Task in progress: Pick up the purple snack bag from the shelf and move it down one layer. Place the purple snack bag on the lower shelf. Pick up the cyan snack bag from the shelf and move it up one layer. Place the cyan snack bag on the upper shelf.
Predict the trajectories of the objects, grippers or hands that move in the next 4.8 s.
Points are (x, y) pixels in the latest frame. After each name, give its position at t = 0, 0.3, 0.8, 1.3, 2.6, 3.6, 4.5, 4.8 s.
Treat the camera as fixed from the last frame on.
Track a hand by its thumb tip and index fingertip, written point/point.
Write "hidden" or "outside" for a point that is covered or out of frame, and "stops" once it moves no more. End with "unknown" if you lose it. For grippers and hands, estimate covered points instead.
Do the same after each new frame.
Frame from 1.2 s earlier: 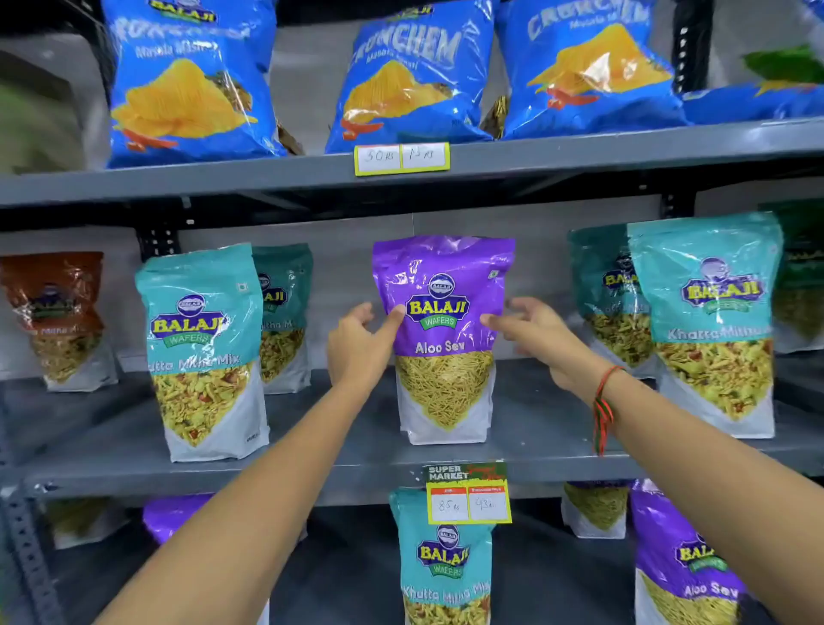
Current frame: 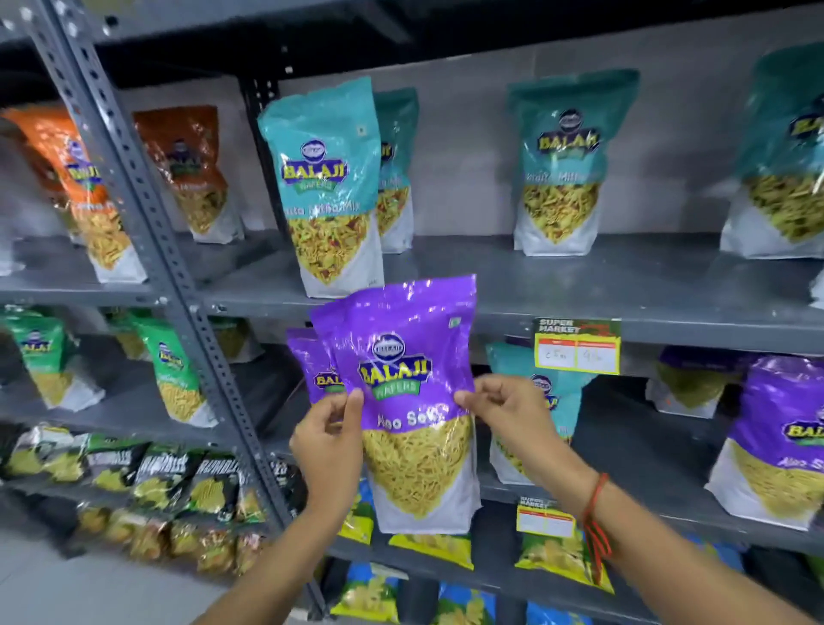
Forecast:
purple Balaji Aloo Sev snack bag: (407, 406) (418, 392) (419, 394) (432, 389) stops
cyan Balaji Khatta Mitha snack bag: (551, 405) (551, 405) (551, 405) (529, 409) (555, 295) (537, 202) (581, 197) (585, 193)
left hand: (354, 394)/(361, 408) (378, 395)/(380, 410) (388, 403)/(390, 415) (492, 412)/(483, 403) (489, 286)/(492, 289) (510, 251)/(481, 237) (556, 278)/(523, 256) (447, 298)/(447, 293)
right hand: (452, 394)/(464, 411) (450, 396)/(464, 413) (453, 401)/(455, 412) (561, 407)/(572, 406) (628, 281)/(621, 288) (555, 275)/(573, 236) (598, 276)/(632, 230) (552, 313)/(568, 284)

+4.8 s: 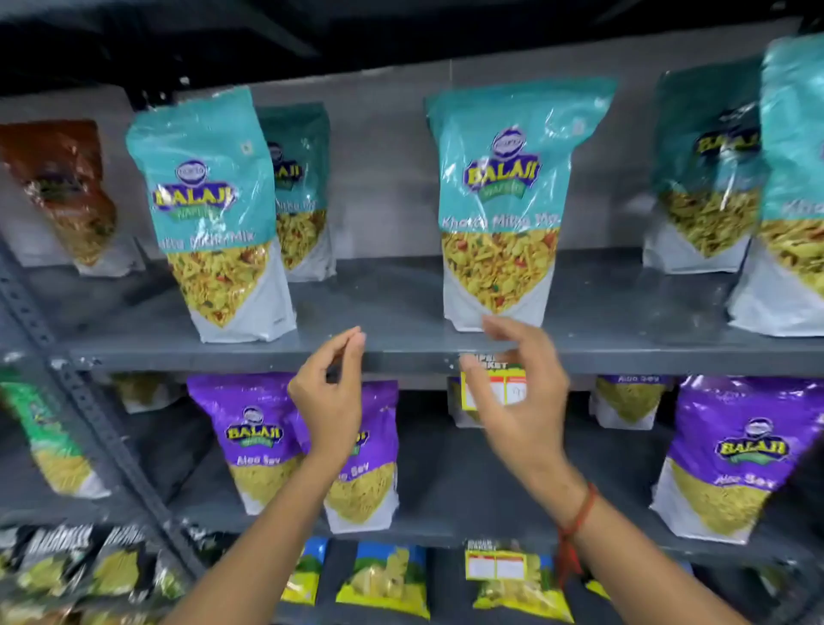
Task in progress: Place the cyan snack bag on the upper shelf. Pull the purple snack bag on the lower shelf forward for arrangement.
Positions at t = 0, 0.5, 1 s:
purple Balaji Aloo Sev snack bag: (362, 457) (352, 453) (411, 450)
left hand: (357, 339)/(358, 332) (338, 529)/(322, 499) (398, 513)/(383, 488)
right hand: (466, 357)/(481, 323) (385, 521)/(391, 488) (437, 513)/(443, 487)

